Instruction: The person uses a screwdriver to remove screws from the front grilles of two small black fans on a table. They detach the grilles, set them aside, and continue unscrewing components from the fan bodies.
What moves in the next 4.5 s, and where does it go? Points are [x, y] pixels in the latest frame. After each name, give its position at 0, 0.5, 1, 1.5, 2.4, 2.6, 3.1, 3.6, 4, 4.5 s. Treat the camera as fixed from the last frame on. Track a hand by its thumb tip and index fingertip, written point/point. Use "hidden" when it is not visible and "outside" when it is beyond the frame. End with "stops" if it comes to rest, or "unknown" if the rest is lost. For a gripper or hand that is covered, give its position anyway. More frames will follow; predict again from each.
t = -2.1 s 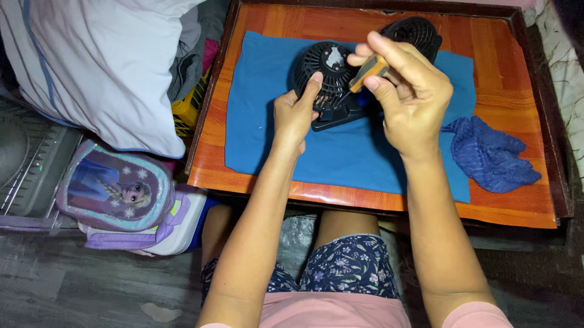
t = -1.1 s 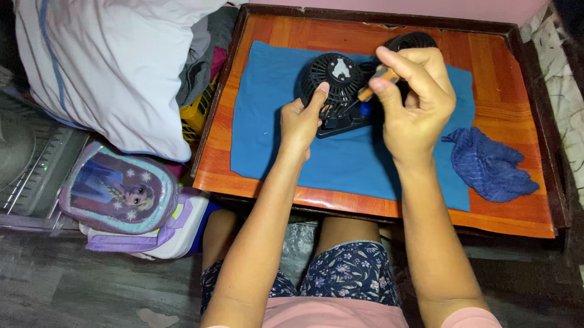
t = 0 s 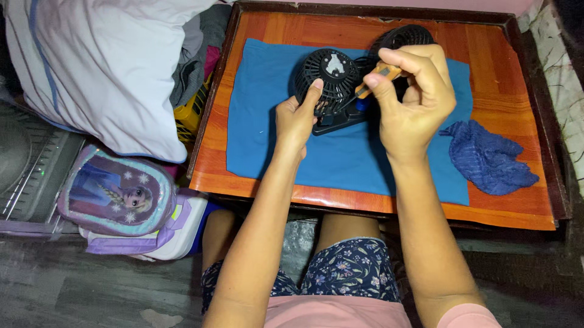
orange and gray screwdriver: [368, 86] [368, 82] [368, 76] [364, 84] [364, 77] [367, 82] [369, 79] [374, 73] [368, 81] [369, 75]
right hand: [365, 68]/[384, 48] [378, 71]/[387, 42] [377, 68]/[387, 38] [368, 69]/[380, 40] [370, 69]/[382, 37] [366, 60]/[382, 35] [378, 64]/[386, 31] [360, 68]/[385, 27] [367, 61]/[383, 26] [375, 58]/[387, 25]

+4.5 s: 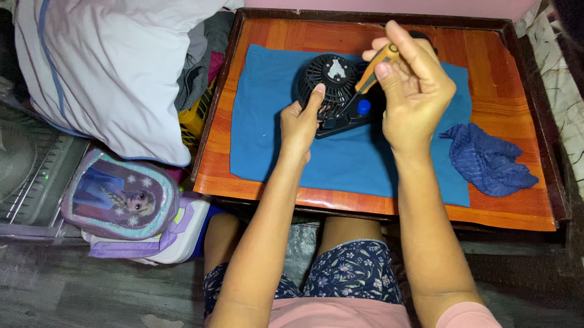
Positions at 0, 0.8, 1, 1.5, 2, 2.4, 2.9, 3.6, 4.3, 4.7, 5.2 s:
orange and gray screwdriver: [370, 79] [374, 79] [373, 74] [371, 81] [367, 77] [362, 80] [368, 78] [392, 91] [391, 146] [391, 150] [383, 166]
left hand: [321, 86]/[329, 101] [323, 87]/[329, 103] [321, 87]/[328, 103] [322, 87]/[328, 101] [321, 87]/[327, 101] [321, 86]/[329, 100] [322, 87]/[329, 101] [320, 88]/[327, 99] [336, 134]/[340, 126] [336, 135]/[343, 127] [318, 136]/[325, 131]
right hand: [375, 63]/[387, 31] [384, 62]/[391, 32] [381, 58]/[387, 26] [372, 58]/[384, 26] [370, 61]/[382, 26] [353, 73]/[368, 33] [360, 75]/[370, 43] [416, 80]/[419, 62] [337, 116]/[339, 110] [337, 116]/[340, 114] [325, 126]/[328, 126]

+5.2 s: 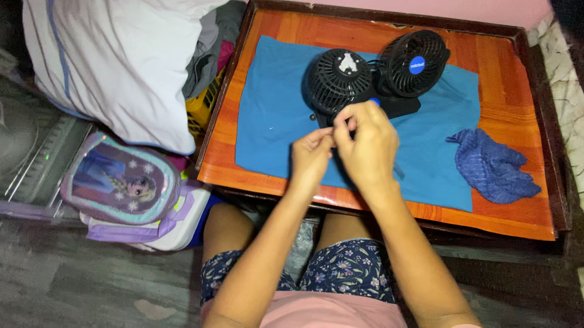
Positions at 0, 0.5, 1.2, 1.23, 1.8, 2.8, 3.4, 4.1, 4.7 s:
black dual-head fan: [375, 79] [375, 79] [379, 82] [380, 82] [390, 84] [366, 92] [367, 89] [378, 88] [376, 87]
orange and gray screwdriver: [396, 168] [337, 161] [396, 141] [398, 142] [385, 150] [435, 115] [444, 120] [434, 145] [450, 117]
left hand: [330, 134]/[336, 129] [273, 128]/[273, 124] [327, 67]/[324, 82] [329, 66]/[326, 82] [345, 90]/[348, 93] [334, 144]/[334, 135] [367, 98]/[360, 89] [385, 94]/[374, 95] [391, 91]/[371, 105]
right hand: [340, 123]/[343, 123] [284, 129]/[287, 128] [379, 114]/[380, 96] [380, 112]/[382, 98] [374, 104]/[381, 91] [402, 116]/[386, 78] [404, 93]/[403, 67] [421, 112]/[453, 80] [455, 103]/[496, 89]

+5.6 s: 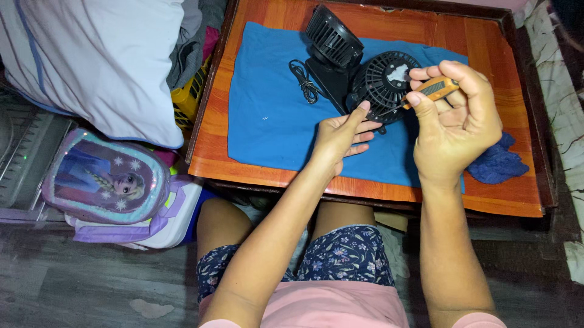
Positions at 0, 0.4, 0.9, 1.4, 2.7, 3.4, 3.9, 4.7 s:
left hand: [366, 104]/[371, 117] [367, 104]/[373, 119] [368, 105]/[374, 121] [367, 107]/[373, 122] [369, 116]/[373, 120] [368, 122]/[370, 120] stops
right hand: [411, 89]/[444, 67] [414, 88]/[448, 69] [407, 91]/[439, 68] [414, 93]/[431, 65] [412, 94]/[434, 66] [430, 94]/[441, 67] [416, 97]/[438, 65] [425, 90]/[447, 63]

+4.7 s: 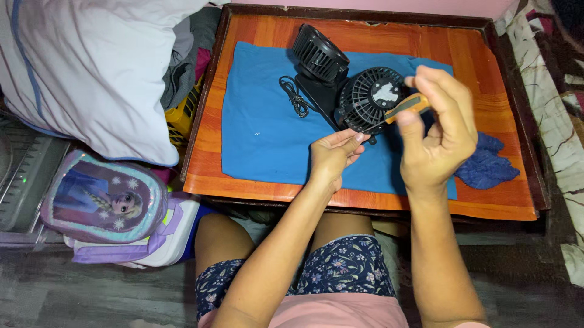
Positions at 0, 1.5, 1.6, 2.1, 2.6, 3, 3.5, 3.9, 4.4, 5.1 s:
orange and gray screwdriver: [398, 112] [397, 114] [395, 114] [397, 114] [400, 116] [401, 115] [393, 117] [383, 117] [396, 115] [397, 118]
right hand: [403, 106]/[420, 80] [407, 108]/[421, 89] [408, 110]/[422, 88] [404, 112]/[423, 86] [396, 108]/[425, 82] [408, 101]/[428, 77] [380, 110]/[403, 82] [369, 116]/[388, 84] [405, 109]/[422, 83] [405, 109]/[424, 85]

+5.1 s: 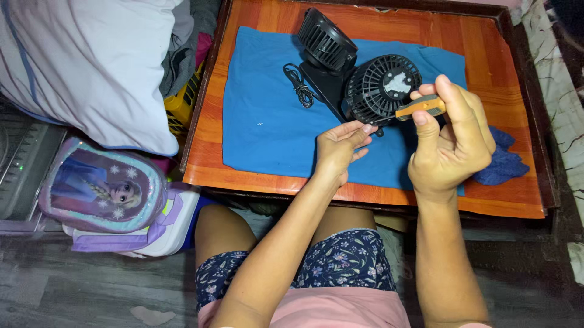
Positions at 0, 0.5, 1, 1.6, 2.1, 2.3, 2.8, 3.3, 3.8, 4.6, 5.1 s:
orange and gray screwdriver: [409, 111] [407, 111] [406, 110] [411, 105] [409, 113] [404, 112] [404, 117] [409, 121] [410, 120] [404, 120] [355, 136]
left hand: [368, 128]/[368, 125] [368, 128]/[369, 125] [369, 128]/[369, 126] [367, 129]/[368, 125] [366, 130]/[374, 132] [366, 129]/[373, 132] [367, 128]/[373, 130] [371, 127]/[374, 133] [367, 131]/[372, 131] [363, 131]/[368, 128] [258, 124]/[273, 93]
right hand: [418, 102]/[441, 77] [416, 103]/[437, 78] [411, 104]/[432, 82] [400, 104]/[439, 66] [407, 106]/[435, 71] [393, 114]/[427, 75] [411, 117]/[427, 88] [416, 118]/[430, 95] [418, 118]/[436, 97] [410, 117]/[426, 100] [364, 132]/[374, 114]

